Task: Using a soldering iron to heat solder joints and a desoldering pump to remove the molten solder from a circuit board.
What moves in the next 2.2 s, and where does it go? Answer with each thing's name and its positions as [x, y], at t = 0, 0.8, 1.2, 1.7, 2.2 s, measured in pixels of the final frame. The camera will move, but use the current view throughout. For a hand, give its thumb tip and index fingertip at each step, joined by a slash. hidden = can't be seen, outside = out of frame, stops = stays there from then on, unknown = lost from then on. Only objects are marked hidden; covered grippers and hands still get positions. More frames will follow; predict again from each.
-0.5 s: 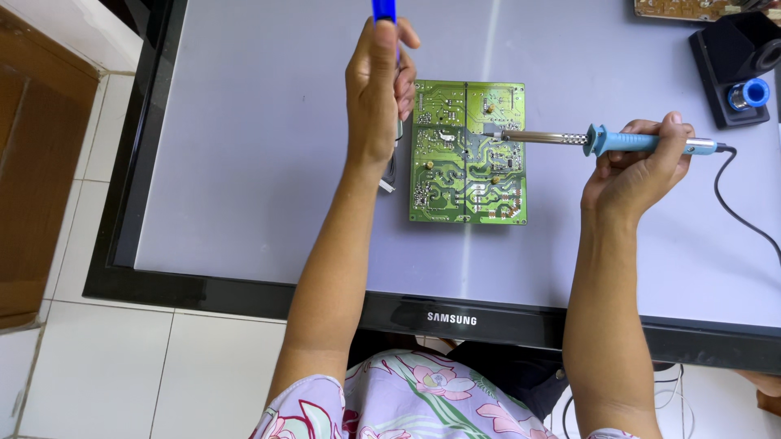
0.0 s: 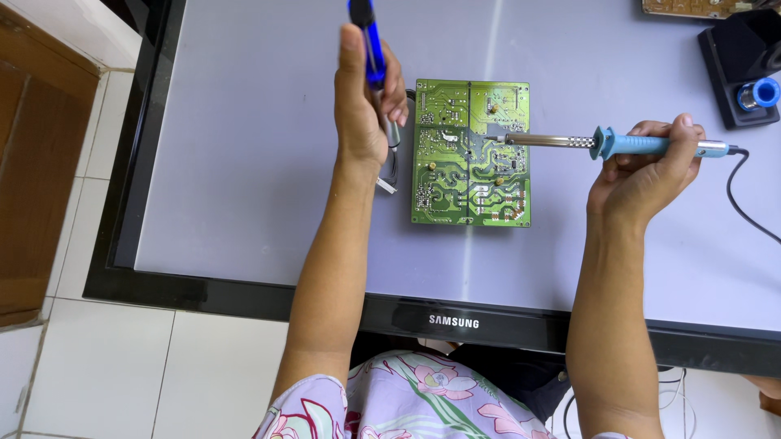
blue and silver desoldering pump: [377, 76] [355, 86] [352, 89] [363, 92] [363, 93]
light blue soldering iron: [613, 144] [538, 143] stops
left hand: [353, 37]/[389, 90] [355, 64]/[352, 61] [351, 71]/[349, 64] [369, 75]/[365, 70] [370, 74]/[366, 73]
right hand: [688, 119]/[662, 140] [583, 115]/[581, 139] [581, 115]/[578, 137] [579, 117]/[577, 142] [568, 116]/[573, 139]

